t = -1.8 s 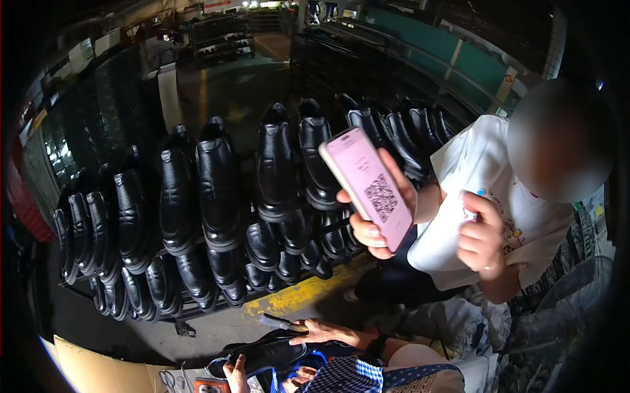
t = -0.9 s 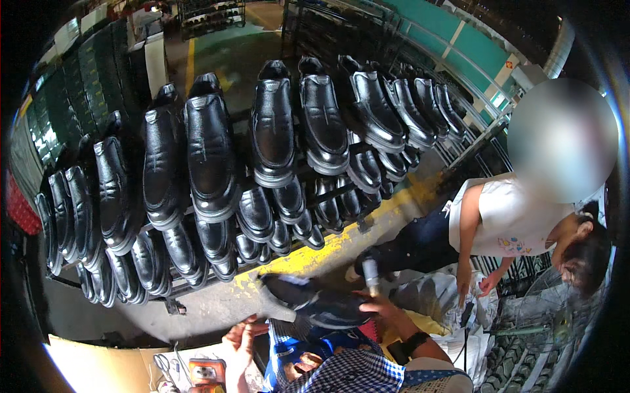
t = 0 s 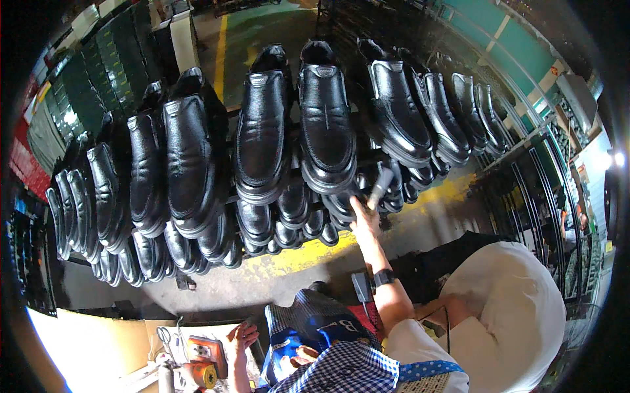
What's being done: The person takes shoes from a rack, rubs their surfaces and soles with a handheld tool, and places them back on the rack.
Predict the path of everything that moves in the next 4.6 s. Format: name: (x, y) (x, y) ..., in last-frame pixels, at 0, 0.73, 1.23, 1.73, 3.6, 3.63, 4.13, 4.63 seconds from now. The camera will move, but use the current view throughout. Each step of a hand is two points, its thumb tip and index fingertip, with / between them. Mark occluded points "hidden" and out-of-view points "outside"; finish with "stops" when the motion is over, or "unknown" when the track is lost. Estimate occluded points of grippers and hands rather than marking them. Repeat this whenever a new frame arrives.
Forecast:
black leather slip-on shoe: (342, 203) (264, 256) stops
black leather slip-on shoe: (390, 179) (384, 181) (392, 203) (342, 287) (197, 352) stops
gray-tipped handheld rubbing tool: (378, 191) (409, 184) (414, 242) (396, 286) (257, 303) (256, 304) (267, 298) (273, 305)
left hand: (240, 326)/(245, 324) (251, 322)/(255, 320) (273, 331)/(275, 324) (268, 344)/(271, 343) (228, 339)/(221, 339) (228, 338)/(221, 337) (225, 331)/(231, 340) (224, 338)/(232, 346)
right hand: (352, 202)/(358, 200) (393, 179)/(390, 189) (407, 242)/(398, 247) (384, 312)/(379, 303) (257, 330)/(272, 328) (255, 330)/(275, 331) (265, 324)/(282, 325) (272, 323)/(280, 328)

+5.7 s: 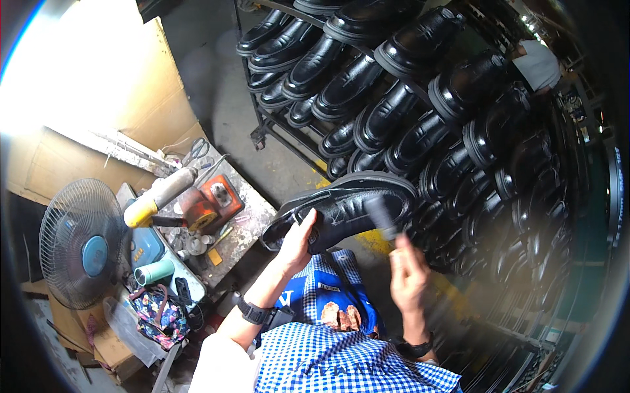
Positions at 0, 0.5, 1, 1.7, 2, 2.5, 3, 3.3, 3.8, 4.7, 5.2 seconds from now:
black leather slip-on shoe: (340, 210) (341, 212) (335, 208) (332, 208) (328, 211) (327, 191) (336, 184) (333, 183) (339, 183) (340, 190) (336, 192)
gray-tipped handheld rubbing tool: (385, 221) (372, 205) (369, 202) (368, 198) (352, 201) (339, 219) (339, 202) (366, 174) (372, 174) (347, 214) (350, 213)
left hand: (313, 212)/(324, 208) (314, 216)/(336, 215) (320, 225)/(320, 217) (304, 223)/(317, 217) (312, 228)/(315, 215) (287, 202)/(310, 195) (301, 197)/(321, 189) (305, 198)/(323, 188) (307, 194)/(326, 187) (310, 197)/(329, 192) (306, 202)/(324, 195)
right hand: (398, 256)/(400, 237) (387, 241)/(384, 222) (383, 237)/(385, 218) (376, 244)/(375, 225) (374, 238)/(367, 220) (366, 248)/(359, 232) (366, 233)/(358, 214) (383, 214)/(382, 194) (392, 219)/(387, 195) (375, 241)/(371, 226) (378, 247)/(369, 228)

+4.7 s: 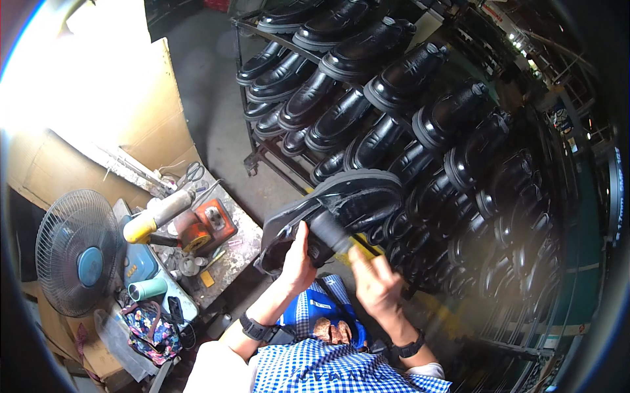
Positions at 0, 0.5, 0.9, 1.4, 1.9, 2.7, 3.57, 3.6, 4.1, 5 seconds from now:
black leather slip-on shoe: (330, 216) (326, 218) (329, 216) (316, 226) (295, 262) (301, 271) (302, 271) (306, 270) (302, 267) (295, 263)
gray-tipped handheld rubbing tool: (337, 238) (340, 237) (363, 216) (398, 211) (342, 275) (350, 301) (352, 296) (362, 285) (353, 308) (347, 315)
left hand: (302, 222)/(320, 218) (299, 227)/(315, 221) (300, 224)/(320, 219) (316, 249)/(317, 251) (290, 267)/(290, 269) (299, 277)/(293, 282) (302, 271)/(296, 279) (306, 270)/(301, 279) (302, 268)/(299, 274) (296, 265)/(284, 271)
right hand: (363, 262)/(359, 248) (366, 267)/(357, 250) (380, 253)/(375, 235) (409, 246)/(412, 231) (366, 291)/(361, 279) (372, 314)/(367, 304) (375, 309)/(372, 297) (377, 304)/(375, 291) (375, 317)/(366, 309) (364, 323)/(356, 316)

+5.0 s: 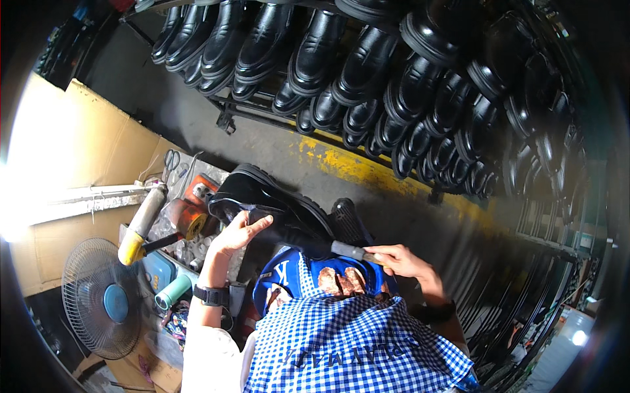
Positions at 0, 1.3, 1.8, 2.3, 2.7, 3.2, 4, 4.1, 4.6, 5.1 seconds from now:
black leather slip-on shoe: (276, 213) (281, 194) (428, 197) (500, 193) (497, 156) (498, 154) (498, 154) (498, 154) hidden hidden
black leather slip-on shoe: hidden (518, 175) (518, 175) (518, 175) (518, 175) (513, 179) (429, 192) (414, 189) (343, 181) (309, 183)
gray-tipped handheld rubbing tool: (354, 253) (438, 205) (444, 233) (479, 243) (487, 184) (481, 206) (466, 246) (466, 235) (433, 220) (395, 256)
left hand: (273, 218)/(265, 228) (254, 196)/(252, 194) (413, 214)/(392, 217) (381, 213)/(381, 209) (364, 203)/(358, 204) (357, 200)/(354, 203) (349, 198)/(352, 197) (358, 202)/(358, 200) (305, 203)/(313, 200) (304, 187)/(286, 195)
right hand: (377, 257)/(366, 250) (417, 217)/(417, 210) (418, 250)/(431, 225) (473, 228)/(477, 229) (485, 169)/(481, 174) (515, 186)/(505, 186) (448, 244)/(443, 252) (438, 236)/(439, 247) (389, 217)/(405, 211) (364, 222)/(394, 201)

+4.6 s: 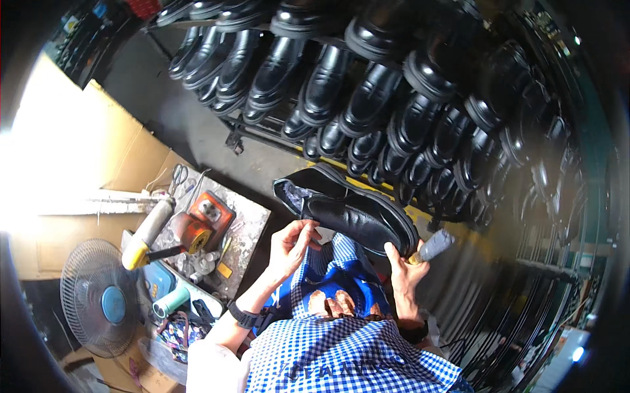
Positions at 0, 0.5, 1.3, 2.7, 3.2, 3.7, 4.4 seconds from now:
black leather slip-on shoe: (348, 209) (316, 209) (317, 210) (341, 201) (347, 198) (393, 225) (371, 202)
gray-tipped handheld rubbing tool: (430, 249) (392, 281) (440, 236) (365, 181) (476, 232) (468, 226) (419, 167)
left hand: (310, 227)/(318, 225) (310, 212)/(293, 218) (300, 209)/(307, 215) (313, 212)/(314, 188) (356, 243)/(354, 235) (376, 271)/(373, 268) (367, 211)/(365, 198)
right hand: (389, 245)/(404, 240) (365, 248)/(394, 229) (389, 235)/(415, 215) (349, 219)/(350, 230) (445, 239)/(452, 221) (441, 242)/(448, 223) (383, 203)/(403, 188)

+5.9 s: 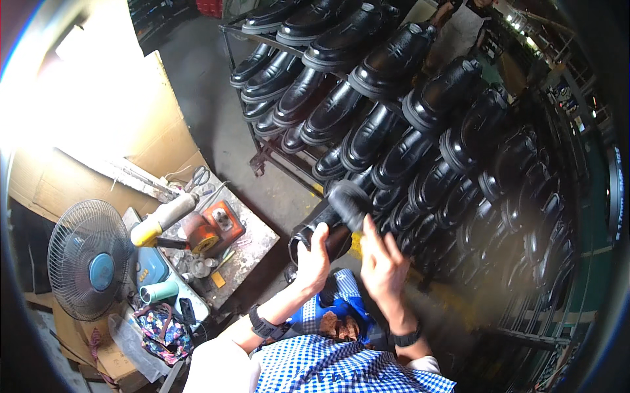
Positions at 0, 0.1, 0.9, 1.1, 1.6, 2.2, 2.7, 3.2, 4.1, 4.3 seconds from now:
black leather slip-on shoe: (328, 225) (329, 220) (325, 221) (325, 224) (336, 229) (341, 223) (343, 222) (346, 219) (348, 224) (350, 226)
gray-tipped handheld rubbing tool: (350, 210) (339, 225) (361, 207) (369, 209) (359, 229) (389, 211) (371, 232) (365, 230) (370, 235) (367, 238)
left hand: (318, 226)/(320, 225) (315, 222)/(324, 221) (323, 227)/(315, 222) (325, 232)/(319, 226) (333, 237)/(331, 228) (331, 234)/(331, 230) (338, 234)/(337, 226) stops
right hand: (364, 241)/(368, 220) (354, 251)/(356, 231) (371, 237)/(378, 215) (376, 243)/(381, 221) (374, 256)/(378, 236) (399, 240)/(404, 222) (382, 258)/(387, 239) (380, 255)/(384, 235) (381, 259)/(384, 245) (378, 260)/(384, 245)

